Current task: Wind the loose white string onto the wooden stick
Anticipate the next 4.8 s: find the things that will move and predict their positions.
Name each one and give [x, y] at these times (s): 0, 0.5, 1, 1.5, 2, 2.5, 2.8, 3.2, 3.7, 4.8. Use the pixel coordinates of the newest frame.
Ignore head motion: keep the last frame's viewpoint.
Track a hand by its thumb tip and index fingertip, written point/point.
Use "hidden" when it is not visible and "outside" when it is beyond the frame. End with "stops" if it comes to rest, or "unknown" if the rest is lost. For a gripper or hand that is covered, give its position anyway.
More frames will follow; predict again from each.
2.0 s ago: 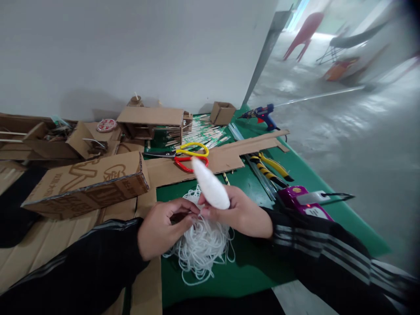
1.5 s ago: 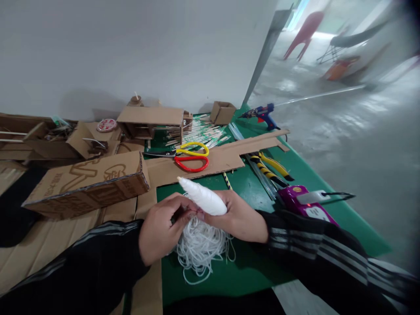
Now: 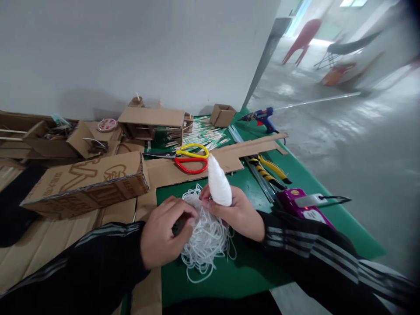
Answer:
wooden stick wound with white string: [219, 184] [217, 206] [206, 209] [203, 219] [197, 229] [204, 214] [209, 192] [216, 191] [214, 185] [222, 175]
tangled bundle of white string: [204, 236] [204, 236] [204, 236] [203, 242] [198, 244] [198, 261] [198, 257] [200, 252] [198, 244] [196, 234]
left hand: [191, 219]/[195, 220] [198, 232]/[198, 221] [200, 258]/[200, 230] [189, 240]/[191, 242] [188, 236]/[187, 234] [195, 235]/[196, 232] [190, 262]/[194, 230] [191, 235]/[189, 232] unknown
right hand: [201, 203]/[203, 202] [204, 222]/[205, 219] [207, 226]/[200, 217] [206, 234]/[203, 227] [204, 252]/[196, 229] [208, 239]/[198, 231] [207, 227]/[204, 219] [213, 228]/[210, 218] [214, 221]/[210, 212] [207, 210]/[211, 205]

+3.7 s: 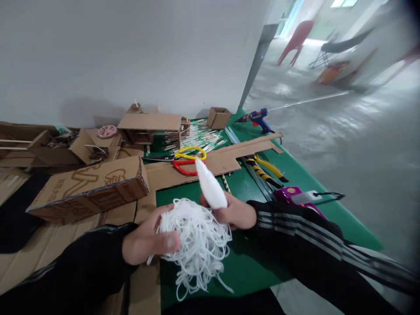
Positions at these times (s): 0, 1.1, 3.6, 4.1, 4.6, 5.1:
wooden stick wound with white string: [211, 186] [218, 175] [205, 197] [197, 184] [199, 189] [199, 202]
tangled bundle of white string: [196, 242] [193, 232] hidden [186, 250] [182, 241] [196, 248]
right hand: [211, 221]/[208, 211] [204, 210]/[208, 205] [210, 223]/[207, 211] [193, 207]/[198, 206] [191, 213]/[185, 213] [204, 239]/[185, 224]

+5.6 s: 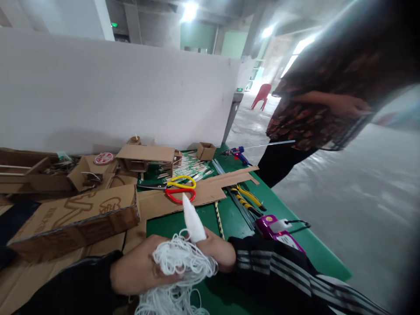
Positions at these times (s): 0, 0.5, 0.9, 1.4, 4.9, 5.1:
tangled bundle of white string: [178, 273] [171, 279] [172, 276] hidden [185, 234] [185, 234]
long printed cardboard box: [79, 220] [79, 220] [79, 220] [79, 220] hidden [113, 196]
left hand: [187, 278]/[189, 267] [178, 245]/[175, 254] [180, 242]/[179, 238] [165, 243]/[171, 231] unknown
right hand: [186, 256]/[184, 248] [187, 245]/[183, 242] [184, 258]/[184, 248] unknown

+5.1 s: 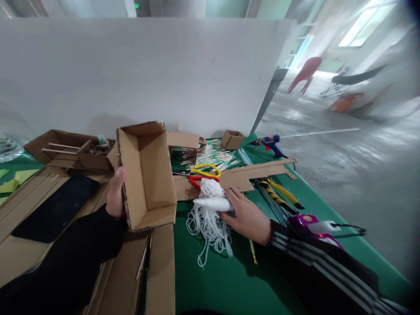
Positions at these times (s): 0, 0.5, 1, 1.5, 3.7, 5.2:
wooden stick wound with white string: [215, 204] [214, 204] [218, 200] [229, 199] [237, 197] [238, 191]
tangled bundle of white string: [210, 221] [210, 221] [210, 221] [214, 226] [207, 241] [198, 240]
long printed cardboard box: [147, 177] [152, 170] [140, 157] stops
left hand: [129, 168]/[132, 152] [154, 187]/[133, 158] [156, 187]/[132, 167] [206, 227]/[216, 197] [217, 222]/[210, 218] [203, 209]/[209, 201]
right hand: [221, 210]/[218, 195] [222, 210]/[220, 199] [223, 207]/[220, 197] [223, 215]/[214, 208] [231, 227]/[229, 224] [226, 209]/[225, 212]

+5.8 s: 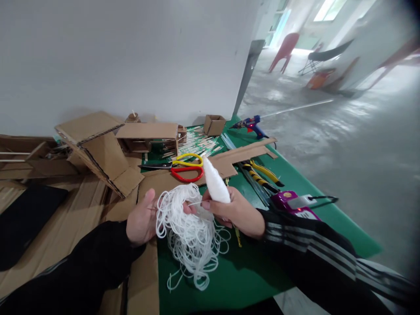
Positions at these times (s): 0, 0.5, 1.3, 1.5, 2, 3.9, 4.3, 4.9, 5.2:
wooden stick wound with white string: [216, 182] [214, 196] [213, 189] [214, 194] [213, 189] hidden [221, 188] [230, 172] [226, 188]
tangled bundle of white string: [190, 233] [189, 233] [193, 236] [192, 237] [191, 227] [195, 241] [192, 248] [181, 227] [176, 230]
left hand: [161, 193]/[182, 210] [180, 208]/[184, 233] [192, 225]/[190, 229] [194, 225]/[195, 224] [181, 215]/[186, 216] [191, 227]/[196, 220] [187, 225]/[197, 235] [177, 208]/[178, 216] [170, 189]/[166, 225]
right hand: [200, 204]/[205, 205] [197, 220]/[195, 217] [198, 213]/[196, 211] [200, 216]/[199, 211] [201, 218]/[198, 212] unknown

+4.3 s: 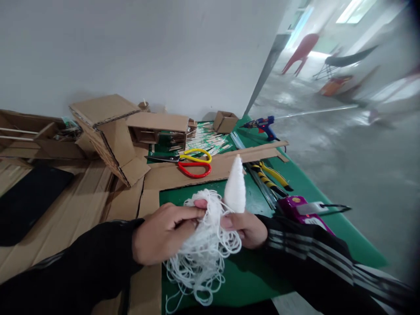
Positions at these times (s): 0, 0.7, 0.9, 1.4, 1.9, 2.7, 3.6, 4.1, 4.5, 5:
wooden stick wound with white string: [236, 186] [248, 170] [240, 186] [240, 197] [220, 201] [226, 188] [239, 178] [237, 179] [229, 182] [224, 188]
tangled bundle of white string: [201, 243] [192, 221] [186, 223] [186, 231] [187, 231] [195, 240] [196, 236] [201, 241] [199, 244] [198, 248]
left hand: [197, 220]/[206, 231] [189, 202]/[188, 210] [180, 182]/[176, 218] [184, 184]/[200, 202] [186, 184]/[197, 188] [200, 202]/[202, 207] [188, 191]/[189, 196] [196, 216]/[207, 217] [204, 217]/[207, 198] [208, 224]/[200, 208]
right hand: [222, 219]/[212, 223] [224, 191]/[219, 193] [216, 210]/[216, 209] [218, 231]/[206, 225] [204, 227]/[197, 216] [210, 218]/[207, 214] [227, 212]/[224, 206] [229, 213]/[223, 212] [216, 213]/[225, 220] [210, 218]/[222, 226]

